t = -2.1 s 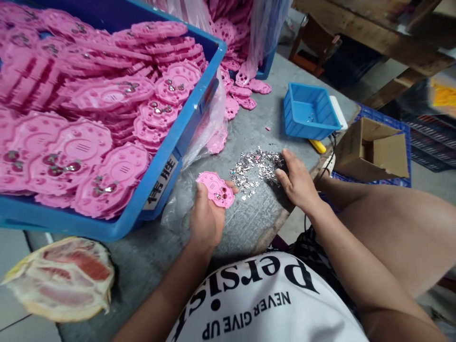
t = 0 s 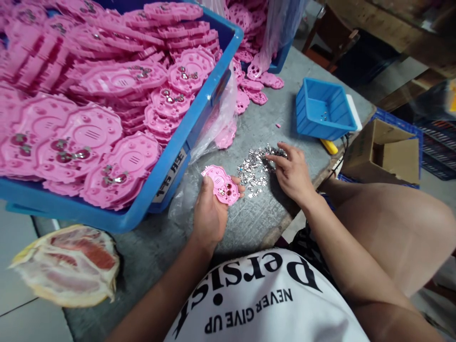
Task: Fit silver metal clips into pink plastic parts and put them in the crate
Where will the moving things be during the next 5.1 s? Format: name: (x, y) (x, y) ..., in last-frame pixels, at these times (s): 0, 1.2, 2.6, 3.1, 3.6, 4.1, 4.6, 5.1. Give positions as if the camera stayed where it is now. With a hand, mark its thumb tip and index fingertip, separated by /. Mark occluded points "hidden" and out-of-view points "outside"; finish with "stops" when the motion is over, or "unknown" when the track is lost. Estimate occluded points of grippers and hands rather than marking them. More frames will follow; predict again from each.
right hand: (277, 165)/(264, 159) (279, 168)/(266, 160) (273, 165)/(270, 157) (276, 165)/(272, 161) (275, 161)/(270, 153) (251, 200)/(244, 180) (262, 190)/(260, 163) (271, 162)/(266, 157)

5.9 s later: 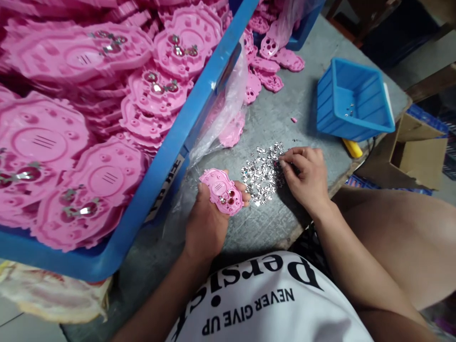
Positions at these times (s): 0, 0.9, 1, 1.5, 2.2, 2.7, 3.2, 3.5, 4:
right hand: (283, 161)/(279, 163) (278, 167)/(274, 168) (280, 166)/(275, 167) (280, 170)/(276, 170) (277, 200)/(267, 200) (284, 203)/(268, 199) (281, 203)/(264, 203) (279, 201)/(262, 199) (271, 200)/(252, 193)

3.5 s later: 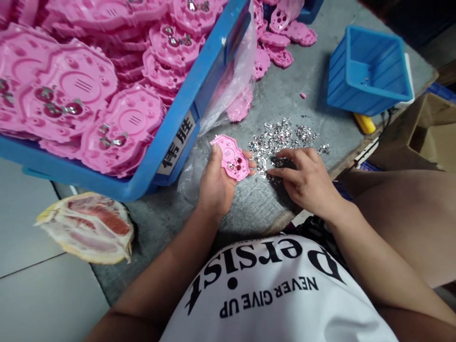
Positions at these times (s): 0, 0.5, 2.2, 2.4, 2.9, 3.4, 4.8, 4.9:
pink plastic part: (232, 158) (229, 157) (294, 253) (290, 242) (283, 212) (278, 209) (243, 165) (244, 165)
left hand: (215, 141)/(237, 141) (213, 139)/(233, 141) (317, 273)/(318, 250) (301, 257)/(330, 257) (301, 221)/(300, 211) (294, 220)/(297, 206) (258, 174)/(248, 162) (258, 175)/(249, 164)
right hand: (285, 175)/(267, 173) (276, 173)/(258, 167) (239, 211)/(241, 224) (262, 193)/(267, 212) (278, 160)/(277, 161) (249, 152)/(248, 157) (259, 176)/(268, 173) (265, 176)/(270, 175)

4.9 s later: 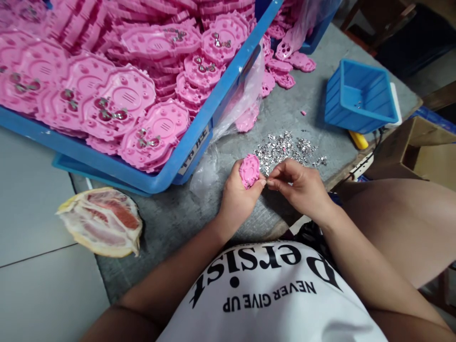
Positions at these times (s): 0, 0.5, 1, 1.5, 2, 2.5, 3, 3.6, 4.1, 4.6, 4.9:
pink plastic part: (249, 171) (244, 169) (252, 175) (255, 179) (256, 180) (255, 180) (253, 173) (248, 169) stops
silver metal clip: (266, 180) (265, 177) (261, 181) (259, 186) (258, 186) (259, 187) hidden hidden hidden hidden hidden
left hand: (262, 180)/(253, 170) (267, 178)/(255, 168) (232, 152)/(262, 161) (231, 154)/(270, 164) (233, 154)/(269, 161) (236, 154)/(263, 160) (267, 182)/(259, 165) (262, 177)/(254, 163) stops
right hand: (268, 181)/(272, 181) (264, 176)/(271, 182) (261, 178)/(268, 187) (260, 183)/(267, 191) (256, 184)/(267, 192) (257, 183)/(266, 186) (305, 162)/(301, 164) (310, 179)/(295, 175) (298, 178)/(292, 178) (301, 182)/(291, 183) (293, 176)/(291, 177)

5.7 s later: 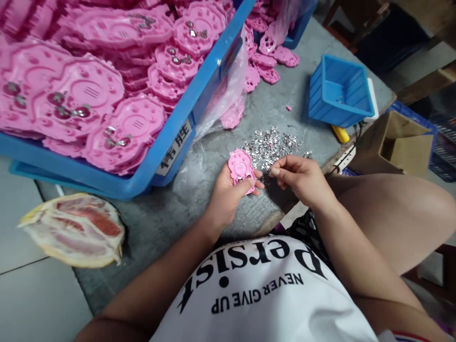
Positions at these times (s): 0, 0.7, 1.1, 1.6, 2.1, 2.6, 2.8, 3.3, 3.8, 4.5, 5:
pink plastic part: (242, 170) (235, 166) (242, 165) (242, 167) (240, 165) (238, 169) (233, 168) (240, 171) outside outside outside
silver metal clip: (269, 173) (256, 171) (253, 172) (252, 171) (252, 172) (248, 174) (243, 172) hidden hidden hidden hidden
left hand: (259, 178)/(249, 165) (246, 163)/(243, 159) (236, 160)/(247, 142) (236, 165)/(244, 139) (247, 171)/(240, 139) (254, 179)/(239, 148) (251, 178)/(238, 156) (237, 165)/(240, 162) (240, 173)/(247, 152) (237, 175)/(244, 144) (236, 167)/(246, 148)
right hand: (269, 169)/(273, 173) (254, 170)/(261, 176) (253, 170)/(260, 178) (253, 170)/(260, 179) (254, 172)/(259, 175) (261, 168)/(264, 168) (260, 170)/(262, 168) (243, 185)/(241, 160) (228, 39)/outside outside outside

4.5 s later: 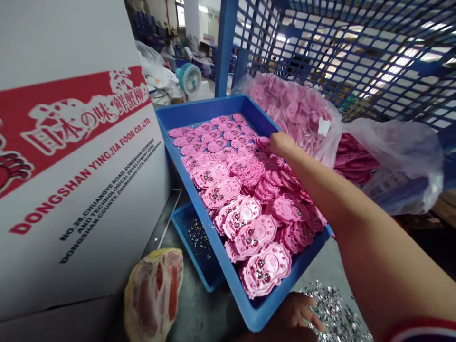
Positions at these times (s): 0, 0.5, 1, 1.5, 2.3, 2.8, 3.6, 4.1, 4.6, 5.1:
pink plastic part: hidden hidden hidden hidden (335, 226) (329, 315) (304, 315) (304, 317) (303, 314) (302, 313)
silver metal clip: hidden hidden hidden hidden hidden hidden hidden (337, 311) (345, 332) (329, 312)
left hand: outside/(320, 302) outside/(322, 310) (313, 319)/(306, 297) (317, 324)/(308, 301) (308, 316)/(305, 291) outside/(326, 317) (315, 315)/(306, 309) (314, 315)/(306, 310) (313, 313)/(307, 310) (312, 311)/(307, 309)
right hand: (267, 150)/(271, 143) (298, 151)/(306, 145) outside (344, 313)/(341, 290) (339, 243)/(343, 239) outside/(343, 312) (322, 282)/(316, 278) (343, 316)/(338, 315) (351, 339)/(344, 325) (333, 314)/(331, 310)

